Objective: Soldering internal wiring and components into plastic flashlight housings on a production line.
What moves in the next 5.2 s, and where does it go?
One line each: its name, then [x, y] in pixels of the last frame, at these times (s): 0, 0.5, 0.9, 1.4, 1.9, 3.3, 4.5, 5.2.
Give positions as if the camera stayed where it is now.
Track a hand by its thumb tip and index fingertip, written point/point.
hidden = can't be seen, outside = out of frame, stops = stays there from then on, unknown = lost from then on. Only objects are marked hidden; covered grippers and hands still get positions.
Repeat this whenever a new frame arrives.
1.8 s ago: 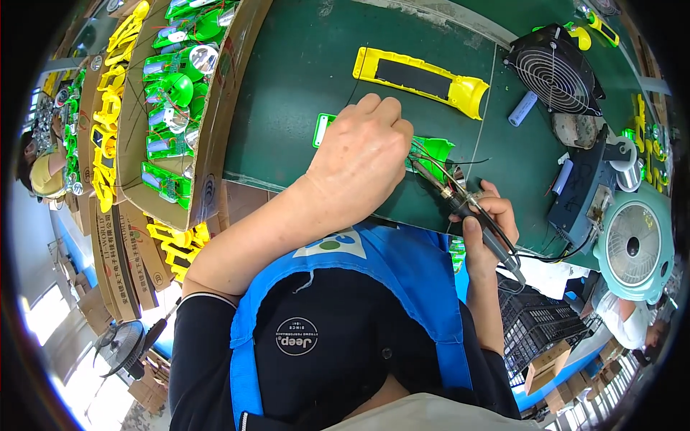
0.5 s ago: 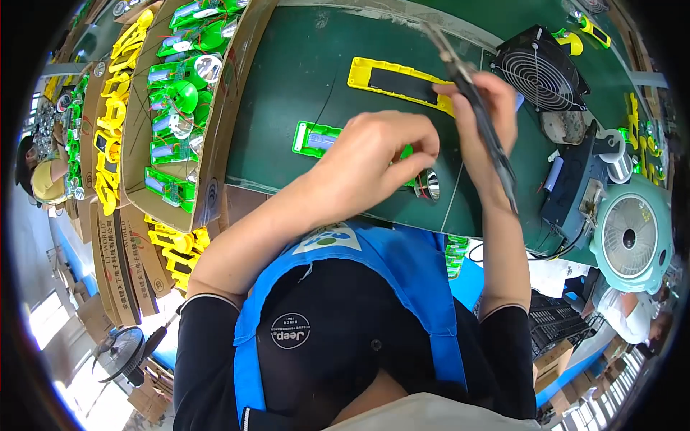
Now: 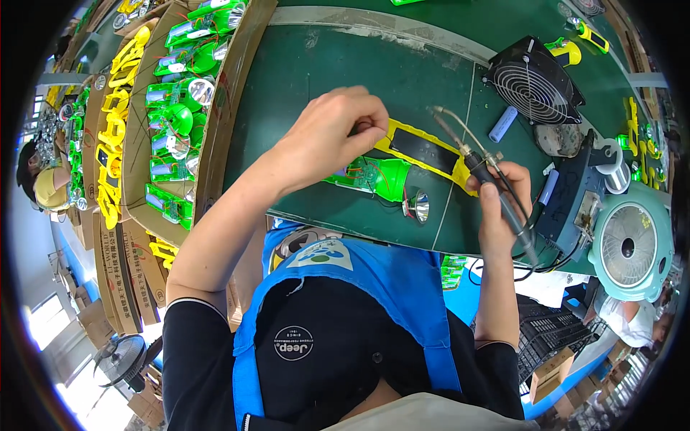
soldering iron: [485, 181] [471, 178] [468, 179] [487, 183] [488, 179] [481, 184] [447, 213] [472, 205]
left hand: [378, 131]/[377, 130] [387, 132]/[382, 133] [385, 133]/[385, 132] [384, 133]/[385, 132] [388, 132]/[384, 134] [389, 219]/[390, 211] [350, 175]/[351, 173] [351, 173]/[350, 173]
right hand: [481, 181]/[489, 169] [476, 169]/[474, 166] [469, 174]/[472, 168] [493, 182]/[492, 170] [498, 186]/[499, 172] [481, 208]/[495, 182] [447, 211]/[453, 203] [484, 214]/[486, 198]

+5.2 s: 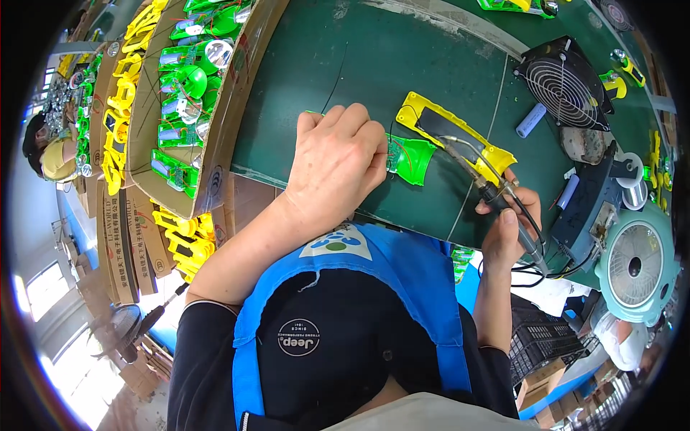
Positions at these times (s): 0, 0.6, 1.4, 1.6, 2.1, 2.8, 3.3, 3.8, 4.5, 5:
soldering iron: [494, 198] [517, 190] [493, 153] [503, 166] [520, 198] [523, 200] [503, 183] [519, 204] [529, 204] [519, 213]
yellow housing shell with black panel: [455, 135] [455, 135] [440, 143] stops
green housing with battery and circuit board: [377, 149] [406, 166] stops
left hand: [372, 151]/[371, 151] [373, 148]/[377, 142] [442, 158]/[448, 153] [434, 149]/[440, 145] [434, 152]/[436, 149] [429, 153]/[437, 148] [432, 153]/[440, 147] [433, 152]/[442, 147] [389, 82]/[391, 69] [393, 157]/[401, 155]
right hand: [507, 209]/[508, 193] [529, 208]/[530, 190] [503, 169]/[503, 150] [516, 186]/[515, 163] [527, 191]/[523, 183] [525, 198]/[526, 188] [507, 199]/[517, 185] [532, 210]/[528, 198] [542, 211]/[539, 199] [533, 220]/[528, 202]

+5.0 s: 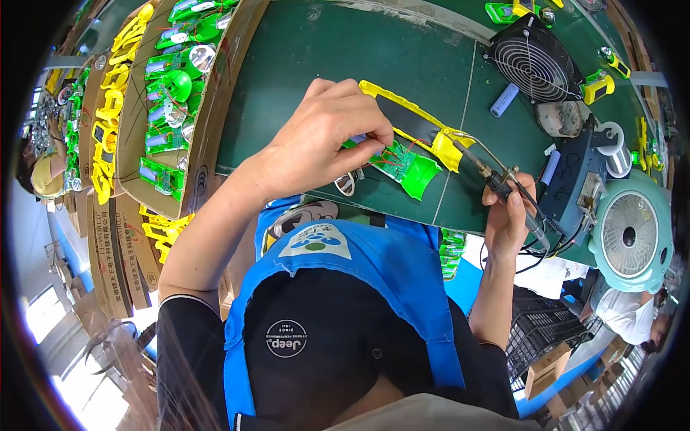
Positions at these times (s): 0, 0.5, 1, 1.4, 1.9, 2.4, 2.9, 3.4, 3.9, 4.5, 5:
soldering iron: [501, 191] [494, 199] [492, 198] [498, 198] [501, 210] [491, 207] [478, 201] [467, 202] [480, 208] [507, 201] [522, 193]
yellow housing shell with black panel: [412, 121] [412, 121] [412, 121] [412, 121] [412, 121] [412, 121] [412, 121] [412, 121] [412, 121] [412, 121] [447, 138]
silver reflector cup: [346, 183] [346, 183] [347, 168] [368, 158] [390, 105] [390, 105] [390, 105] [390, 105] [390, 105] [390, 105] [425, 142]
left hand: [369, 143]/[376, 139] [355, 152]/[360, 144] [358, 188]/[367, 167] [361, 182]/[387, 166] [311, 86]/[322, 65] [377, 157]/[381, 153] [388, 155]/[382, 156] [390, 152]/[382, 155] [387, 154]/[380, 156] [381, 162]/[377, 159] [426, 151]/[437, 141]
right hand: [516, 195]/[509, 180] [517, 204]/[503, 192] [513, 201]/[501, 193] [519, 202]/[505, 194] [520, 212]/[507, 206] [510, 208]/[500, 198] [482, 197]/[484, 190] [475, 198]/[478, 192] [491, 205]/[489, 197] [522, 206]/[515, 195] [539, 204]/[527, 185]

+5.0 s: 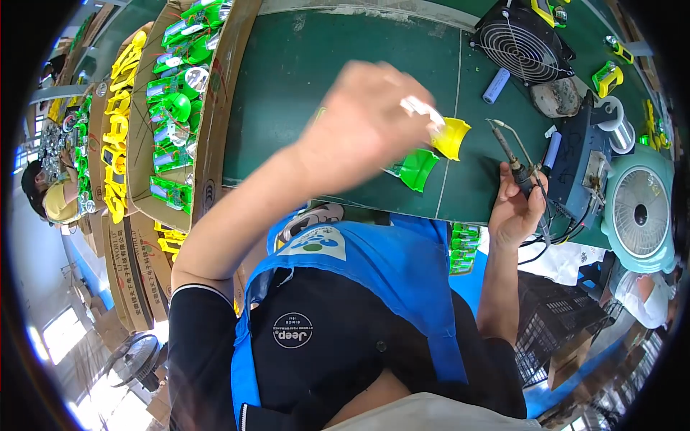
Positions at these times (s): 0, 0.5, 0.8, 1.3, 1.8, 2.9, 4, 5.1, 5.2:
soldering iron: [524, 180] [525, 181] [529, 183] [523, 177] hidden [543, 153] [531, 178] [429, 89] [435, 90]
yellow housing shell with black panel: [437, 131] [386, 138] [376, 32] outside stops
green housing with battery and circuit board: [399, 164] [388, 163] [385, 54] outside stops
silver reflector cup: [418, 138] [451, 169] [442, 80] hidden hidden hidden hidden hidden hidden
bunch of yellow housing shells: hidden [118, 97] [118, 97] [118, 97] [118, 97] [101, 130] [383, 58] [377, 56] [377, 56]
second green housing with battery and reflector: hidden hidden hidden hidden [170, 115] [170, 115] [170, 115] [145, 103] [160, 100]
second yellow housing shell with black panel: hidden hidden hidden hidden hidden hidden [362, 139] [390, 119] [390, 119]
left hand: [417, 147]/[426, 135] [348, 157]/[358, 128] [347, 75]/[352, 44] outside [122, 166]/[109, 120] [103, 152]/[83, 138] [407, 175]/[444, 130] [146, 125]/[139, 100] [144, 130]/[138, 96]
right hand: [542, 190]/[529, 171] [538, 193]/[530, 173] [544, 196]/[531, 178] [535, 195]/[534, 172] [550, 171]/[543, 153] [553, 172]/[540, 164] [546, 187]/[537, 170] [445, 97]/[443, 79] [451, 98]/[448, 80]

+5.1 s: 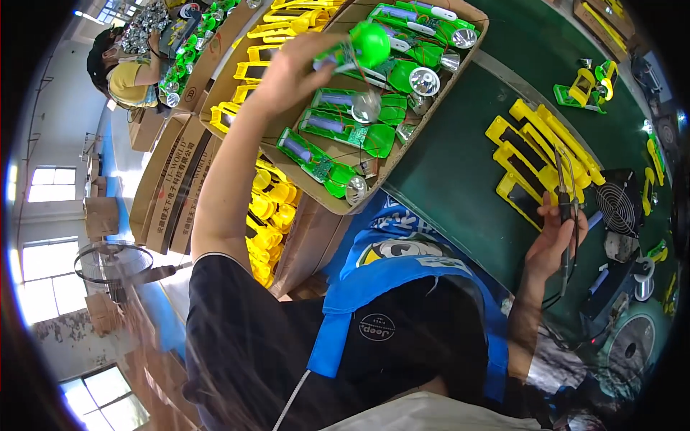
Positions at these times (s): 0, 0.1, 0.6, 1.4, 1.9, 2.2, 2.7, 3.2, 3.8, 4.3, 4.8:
soldering iron: [565, 210] [567, 213] [581, 306] [541, 305] [542, 304] [546, 281] [531, 298] [529, 299] [550, 303] [577, 296] [553, 253]
second green housing with battery and reflector: [350, 54] [401, 74] [509, 238] [519, 255] [520, 254] [522, 246] [514, 238] stops
left hand: [339, 73]/[355, 47] [366, 83]/[399, 54] [481, 218]/[498, 204] [510, 247]/[513, 242] [491, 250]/[501, 251] [494, 245]/[503, 243] [495, 245]/[503, 242] [496, 244]/[503, 242] [495, 243]/[503, 241] [524, 264]/[529, 259] [526, 244]/[537, 243]
right hand: [573, 223]/[574, 208] [575, 225]/[576, 210] [583, 324]/[584, 305] [549, 311]/[547, 303] [553, 311]/[549, 298] [556, 291]/[551, 280] [535, 300]/[538, 297] [530, 300]/[536, 297] [554, 312]/[557, 301] [572, 315]/[583, 302] [539, 249]/[558, 241]

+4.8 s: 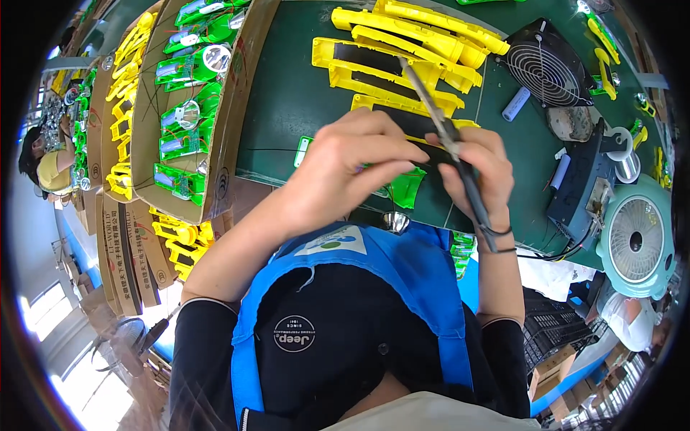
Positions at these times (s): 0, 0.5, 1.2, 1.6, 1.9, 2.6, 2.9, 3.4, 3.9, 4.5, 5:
soldering iron: [458, 162] [495, 186] [473, 178] [481, 182] [488, 184] [505, 159] [489, 163] [509, 191] [500, 196] [486, 192] [505, 190]
second yellow housing shell with black panel: [415, 124] [426, 154] [426, 156] [426, 156] [426, 156] [436, 159] [417, 155] stops
left hand: [406, 167]/[421, 159] [371, 133]/[372, 130] [385, 136]/[387, 135] [386, 134]/[387, 135] [384, 135]/[385, 134] [405, 178]/[411, 171] [419, 170]/[423, 165] [419, 162]/[418, 159] [419, 159]/[417, 160] [422, 159]/[418, 159] [425, 164]/[416, 160]
right hand: [436, 162]/[456, 143] [495, 190]/[500, 180] [474, 170]/[475, 165] [483, 178]/[484, 171] [498, 185]/[496, 175] [513, 172]/[515, 154] [504, 179]/[503, 158] [508, 181]/[506, 177] [502, 192]/[503, 187] [477, 211]/[494, 194] [512, 204]/[517, 187]

